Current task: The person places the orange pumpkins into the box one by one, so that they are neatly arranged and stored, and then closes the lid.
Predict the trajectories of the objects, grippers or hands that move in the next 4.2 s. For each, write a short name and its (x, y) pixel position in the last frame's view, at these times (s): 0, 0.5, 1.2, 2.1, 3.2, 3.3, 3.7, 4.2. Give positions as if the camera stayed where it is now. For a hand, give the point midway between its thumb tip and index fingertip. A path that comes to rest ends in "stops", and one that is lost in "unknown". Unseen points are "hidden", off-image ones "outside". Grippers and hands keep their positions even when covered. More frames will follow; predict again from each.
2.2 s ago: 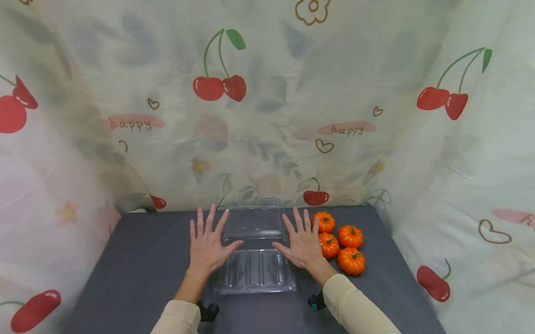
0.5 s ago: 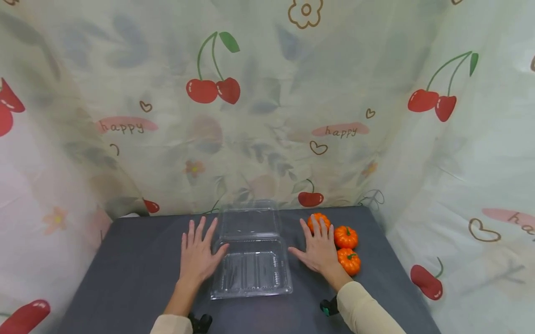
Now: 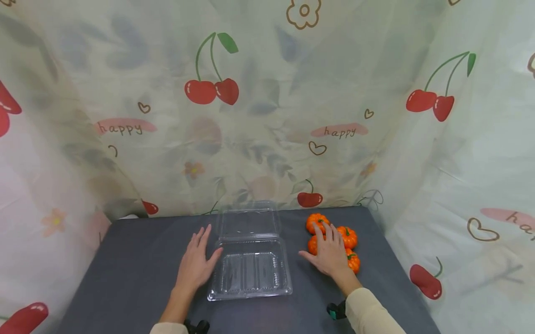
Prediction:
small orange pumpkin: (315, 245) (315, 245) (317, 248) (312, 249) (295, 234) (293, 234) (284, 238) (274, 246)
left hand: (218, 234) (218, 242) (219, 246) (219, 251) stops
right hand: (306, 236) (316, 239) (311, 241) (309, 238) (296, 229) (294, 230) (286, 234) (275, 242)

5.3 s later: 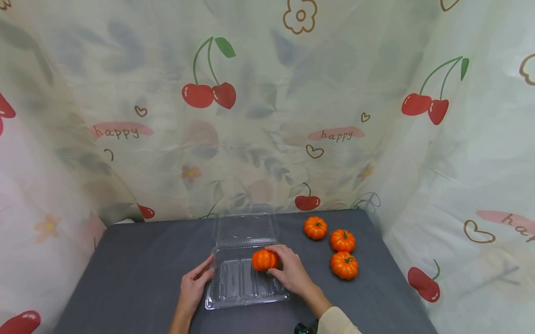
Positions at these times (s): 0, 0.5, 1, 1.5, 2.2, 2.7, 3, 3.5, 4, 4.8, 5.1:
right hand: (266, 256) (264, 256) (263, 255) (263, 255) (262, 259) (267, 253) (277, 247) (294, 246) (311, 248) (331, 257) (337, 252)

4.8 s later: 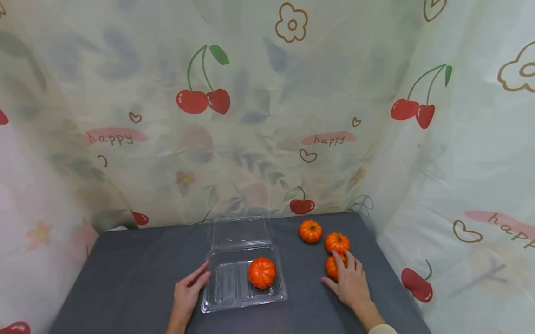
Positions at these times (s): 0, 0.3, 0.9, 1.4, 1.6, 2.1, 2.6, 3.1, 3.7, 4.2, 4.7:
small orange pumpkin: (334, 267) (335, 266) (335, 266) (328, 267) (326, 267) (319, 266) (312, 254) (305, 249) (291, 252) (280, 261) (273, 275)
right hand: (326, 260) (332, 254) (336, 255) (326, 258) (322, 256) (318, 251) (311, 244) (303, 242) (288, 246) (277, 255) (269, 265)

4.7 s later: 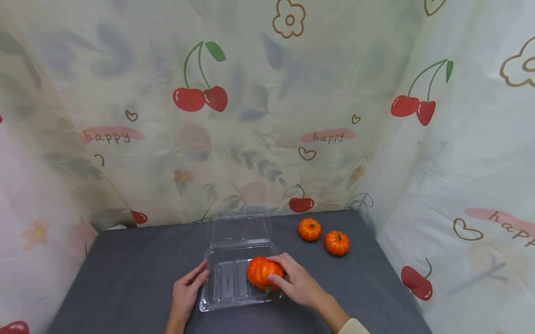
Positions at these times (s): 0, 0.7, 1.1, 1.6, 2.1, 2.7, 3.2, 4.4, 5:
right hand: (267, 264) (262, 271) (258, 274) (260, 273) (259, 272) (260, 272) (260, 270) (269, 255) (280, 248)

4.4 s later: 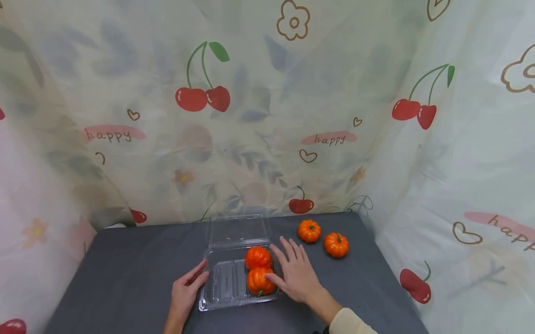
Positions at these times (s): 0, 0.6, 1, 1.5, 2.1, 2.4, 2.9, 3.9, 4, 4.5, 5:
right hand: (269, 255) (280, 249) (294, 240) (312, 234) (333, 233) (338, 235) (342, 238) (337, 235) (336, 235) (329, 235) (326, 232)

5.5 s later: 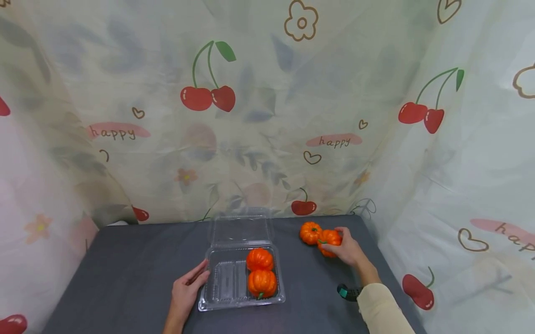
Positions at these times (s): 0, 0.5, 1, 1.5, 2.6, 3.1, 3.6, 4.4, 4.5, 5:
small orange pumpkin: (329, 243) (324, 238) (314, 232) (304, 230) (277, 231) (263, 237) (248, 244) (233, 252) (232, 252) (229, 253)
right hand: (327, 234) (319, 225) (310, 221) (300, 219) (277, 225) (265, 232) (252, 238) (235, 246) (234, 246) (229, 246)

